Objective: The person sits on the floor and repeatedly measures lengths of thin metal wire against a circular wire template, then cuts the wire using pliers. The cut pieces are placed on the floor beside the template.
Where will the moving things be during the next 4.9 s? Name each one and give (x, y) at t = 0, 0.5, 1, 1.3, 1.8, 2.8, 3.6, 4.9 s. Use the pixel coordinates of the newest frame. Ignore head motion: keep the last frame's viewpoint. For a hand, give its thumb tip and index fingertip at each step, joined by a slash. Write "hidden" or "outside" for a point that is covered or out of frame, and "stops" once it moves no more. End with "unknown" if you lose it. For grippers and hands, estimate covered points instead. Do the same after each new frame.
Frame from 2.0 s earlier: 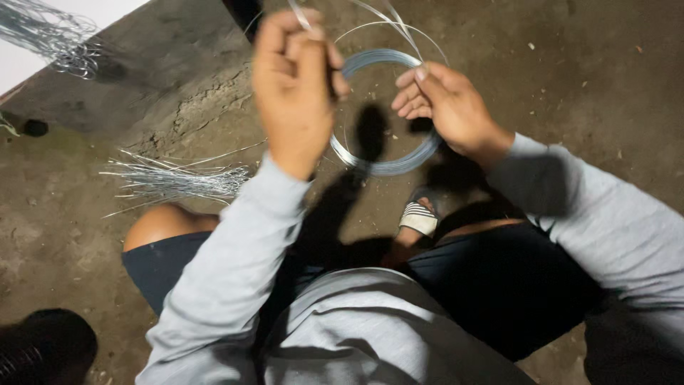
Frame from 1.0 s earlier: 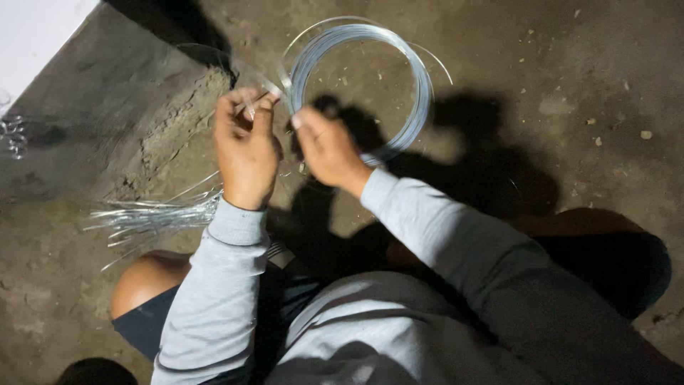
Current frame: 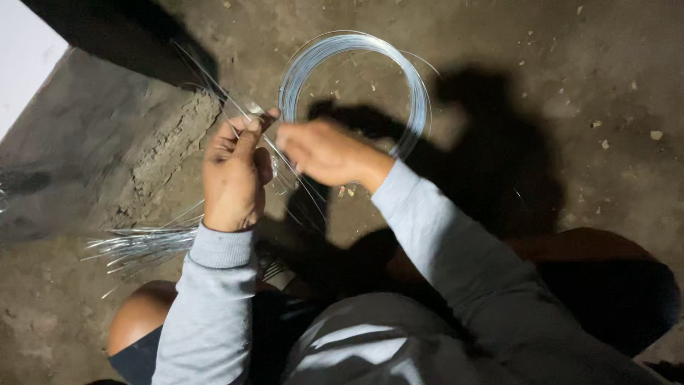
coil of metal wire: (354, 105) (350, 106) (352, 108) (354, 110) (334, 55) (360, 91) (372, 72) (355, 102)
bunch of long wire strands: (253, 123) (241, 135) (240, 127) (238, 124) (200, 126) (190, 160) (152, 153) (171, 146)
left hand: (250, 126)/(256, 127) (238, 134)/(246, 139) (240, 126)/(248, 132) (238, 125)/(246, 129) (208, 131)/(216, 135) (208, 159)/(211, 165) (167, 157)/(163, 162) (166, 165)/(161, 173)
right hand: (291, 146)/(289, 152) (397, 71)/(412, 60) (402, 79)/(411, 60) (404, 74)/(409, 66) (387, 13)/(380, 18) (353, 173)/(346, 138) (398, 134)/(393, 127) (400, 93)/(402, 92)

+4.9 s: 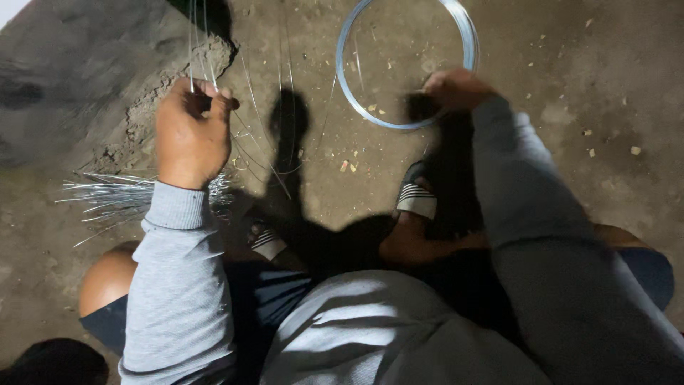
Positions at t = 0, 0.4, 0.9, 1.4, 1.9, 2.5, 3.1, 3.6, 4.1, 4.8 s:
bunch of long wire strands: (214, 86) (225, 91) (224, 57) (452, 139) (420, 196) (402, 126) (465, 46) (449, 176) (411, 151) (478, 140)
left hand: (225, 92)/(217, 99) (231, 104)/(213, 103) (226, 100)/(242, 86) (370, 184)/(381, 169) (320, 162)/(317, 159) (391, 77)/(391, 47) (326, 84)/(354, 42) (329, 214)/(355, 202) (307, 141)/(313, 106) (309, 165)/(329, 163)
right hand: (429, 96)/(430, 96) outside (626, 31)/(637, 25) (566, 58)/(530, 65) (572, 30)/(563, 20) (412, 157)/(412, 151) (567, 105)/(553, 102) (671, 11)/(656, 10) (584, 6)/(584, 4) outside

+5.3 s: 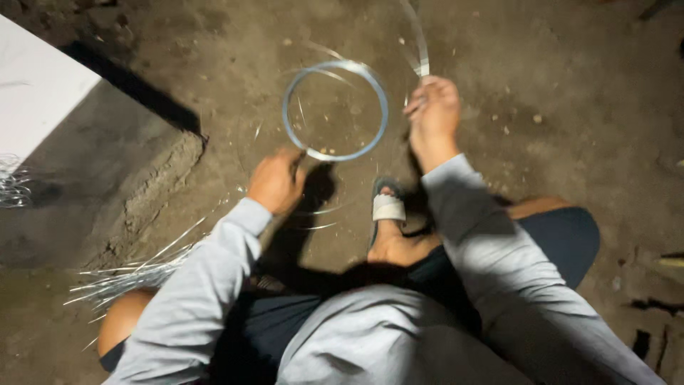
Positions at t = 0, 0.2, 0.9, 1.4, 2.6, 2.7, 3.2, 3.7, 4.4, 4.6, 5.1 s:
bunch of long wire strands: (390, 176) (339, 120) (360, 147) (351, 115) (343, 142) (347, 147) (366, 150) (395, 167) stops
left hand: (300, 171)/(301, 151) (315, 104)/(297, 90) (353, 158)/(357, 142) (356, 117)/(363, 117) (347, 150)/(354, 147) (351, 151)/(357, 148) (370, 156)/(381, 152) (389, 179)/(404, 189) (388, 181)/(401, 189) (388, 180)/(400, 190) (388, 175)/(399, 188)
right hand: (431, 81)/(427, 79) (355, 141)/(354, 139) (387, 144)/(384, 146) (461, 135)/(459, 140) (462, 182)/(463, 183) (464, 164)/(464, 165) (379, 205)/(377, 202) (401, 160)/(390, 162) (409, 159)/(412, 121) (408, 160)/(407, 131) (406, 164)/(404, 133)

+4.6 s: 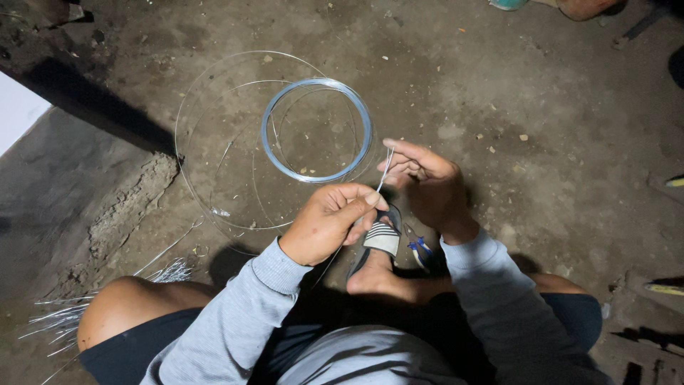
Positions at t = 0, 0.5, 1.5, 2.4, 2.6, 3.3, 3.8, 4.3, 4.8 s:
bunch of long wire strands: (379, 188) (378, 186) (355, 135) (394, 141) (390, 144) (352, 139) (352, 144) (354, 146) (358, 142)
left hand: (370, 201)/(383, 211) (371, 196)/(382, 209) (356, 134)/(369, 142) (366, 149)/(386, 148) (372, 164)/(385, 161) (353, 121)/(365, 124) (353, 118)/(367, 122) (353, 121)/(366, 122) (357, 125)/(370, 126)
right hand: (393, 176)/(391, 144) (390, 182)/(387, 148) (369, 195)/(360, 204) (434, 81)/(427, 79) (431, 82)/(423, 80) (374, 156)/(362, 161) (367, 148)/(351, 148) (356, 166)/(347, 161) (366, 149)/(355, 151)

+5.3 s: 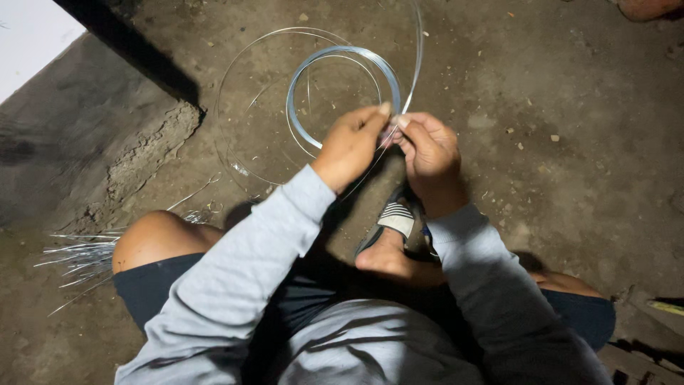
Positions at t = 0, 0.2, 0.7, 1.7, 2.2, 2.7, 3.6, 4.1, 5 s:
bunch of long wire strands: (393, 130) (398, 130) (392, 131) (393, 141) (377, 123) (395, 133) (388, 108) (380, 102) (381, 110)
left hand: (388, 114)/(397, 124) (389, 139)/(393, 143) (384, 138)/(388, 139) (388, 146)/(388, 143) (374, 128)/(372, 124) (391, 135)/(390, 131) (379, 114)/(384, 116) (377, 107)/(381, 109) (376, 113)/(382, 116)
right hand: (407, 122)/(397, 121) (412, 120)/(403, 118) (406, 123)/(398, 123) (418, 123)/(403, 132) (450, 129)/(438, 138) (407, 148)/(410, 145) (393, 131)/(392, 106) (388, 118)/(385, 104) (388, 117)/(381, 101)

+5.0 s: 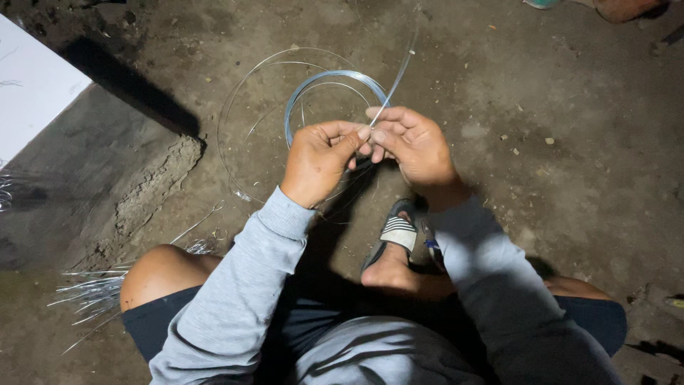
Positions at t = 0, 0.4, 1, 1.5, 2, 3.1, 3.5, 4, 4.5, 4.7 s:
bunch of long wire strands: (370, 128) (376, 134) (377, 126) (375, 109) (400, 109) (400, 134) (402, 134) (397, 138) stops
left hand: (365, 132)/(372, 134) (369, 139)/(373, 148) (367, 138)/(374, 145) (371, 115)/(380, 123) (405, 97)/(416, 100) (393, 143)/(394, 151) (396, 136)/(393, 153) (382, 157)/(385, 146) (378, 149)/(380, 146) (377, 148)/(378, 146)
right hand: (378, 134)/(370, 120) (384, 138)/(378, 136) (394, 112)/(388, 113) (422, 106)/(404, 105) (381, 135)/(367, 127) (449, 103)/(433, 99) (423, 122)/(410, 127) (459, 102)/(450, 105) stops

